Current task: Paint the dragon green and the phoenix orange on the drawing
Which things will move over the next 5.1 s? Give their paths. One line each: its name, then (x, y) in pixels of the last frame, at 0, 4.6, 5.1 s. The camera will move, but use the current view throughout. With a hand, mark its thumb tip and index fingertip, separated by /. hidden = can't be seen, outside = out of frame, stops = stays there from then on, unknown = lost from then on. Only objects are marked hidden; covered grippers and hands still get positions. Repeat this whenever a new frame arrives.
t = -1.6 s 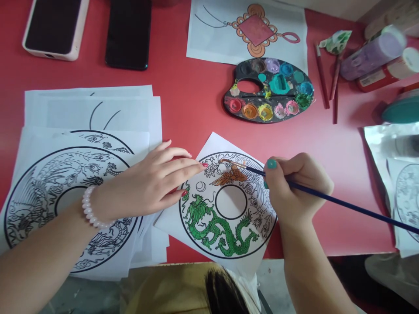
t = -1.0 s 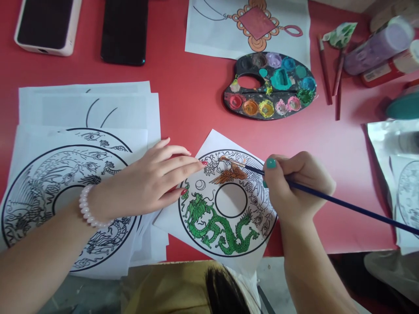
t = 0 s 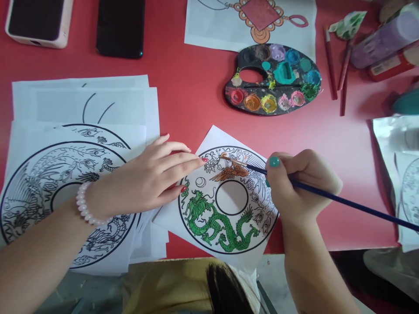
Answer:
right hand: (269, 162)/(285, 184) (272, 167)/(294, 190) (275, 164)/(297, 188)

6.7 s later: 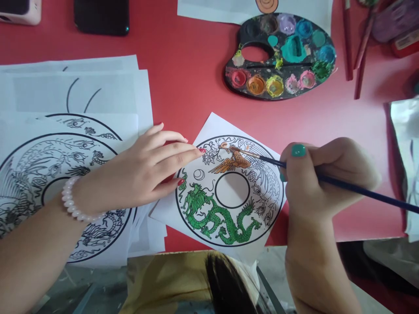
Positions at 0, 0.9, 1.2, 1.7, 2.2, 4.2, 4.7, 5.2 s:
long blue paintbrush: (342, 185) (338, 186) (347, 186) (344, 183) (337, 183) hidden (328, 196) (337, 194)
right hand: (288, 149)/(305, 178) (284, 149)/(299, 178) (302, 151)/(318, 181) (298, 150)/(315, 180) (288, 148)/(304, 178) unknown

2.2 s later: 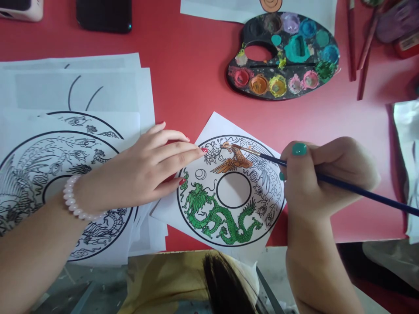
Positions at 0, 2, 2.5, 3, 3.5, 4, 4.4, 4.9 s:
long blue paintbrush: (340, 184) hidden (332, 197) (341, 195) (337, 192) (337, 204) (335, 208) (333, 205)

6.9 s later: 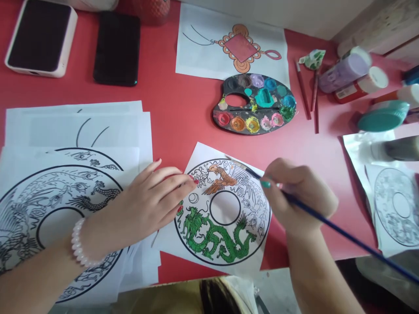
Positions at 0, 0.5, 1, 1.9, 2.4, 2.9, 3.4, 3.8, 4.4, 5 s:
long blue paintbrush: (314, 214) (299, 225) (297, 220) (290, 220) (296, 219) (289, 211) (279, 213) (276, 213) (271, 211) (273, 211)
right hand: (260, 176)/(275, 189) (244, 189)/(260, 208) (246, 187)/(263, 205) (245, 187)/(263, 207) (249, 186)/(267, 206) (247, 188)/(264, 197) (248, 191)/(260, 204) (249, 193)/(260, 207) (245, 193)/(257, 206) (246, 192)/(262, 205)

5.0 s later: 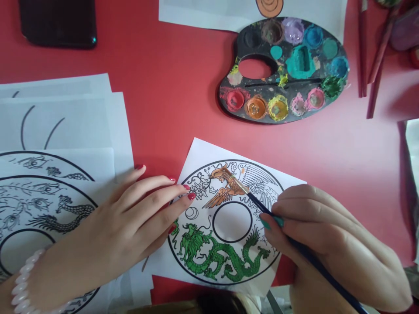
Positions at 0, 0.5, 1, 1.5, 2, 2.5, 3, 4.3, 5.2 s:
long blue paintbrush: (310, 260) (308, 258) (307, 256) (298, 257) (296, 259) (288, 259) (288, 259) (328, 274) (347, 273)
right hand: (264, 214)/(292, 245) (260, 214)/(283, 243) (263, 210)/(288, 243) (250, 218)/(275, 243) (251, 226)/(276, 249) (247, 217)/(262, 243) (248, 216)/(267, 245) (266, 222)/(280, 246) (274, 205)/(290, 231)

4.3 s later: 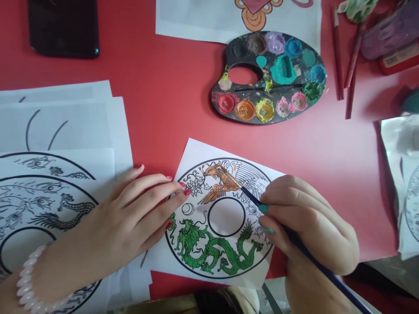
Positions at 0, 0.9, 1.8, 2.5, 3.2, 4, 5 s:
long blue paintbrush: (305, 251) (320, 249) (312, 175) (362, 229) (356, 230) hidden (346, 230)
right hand: (254, 211)/(266, 231) (261, 197)/(275, 218) (284, 149)/(277, 141) (351, 194)/(293, 197) (335, 189)/(289, 197) unknown

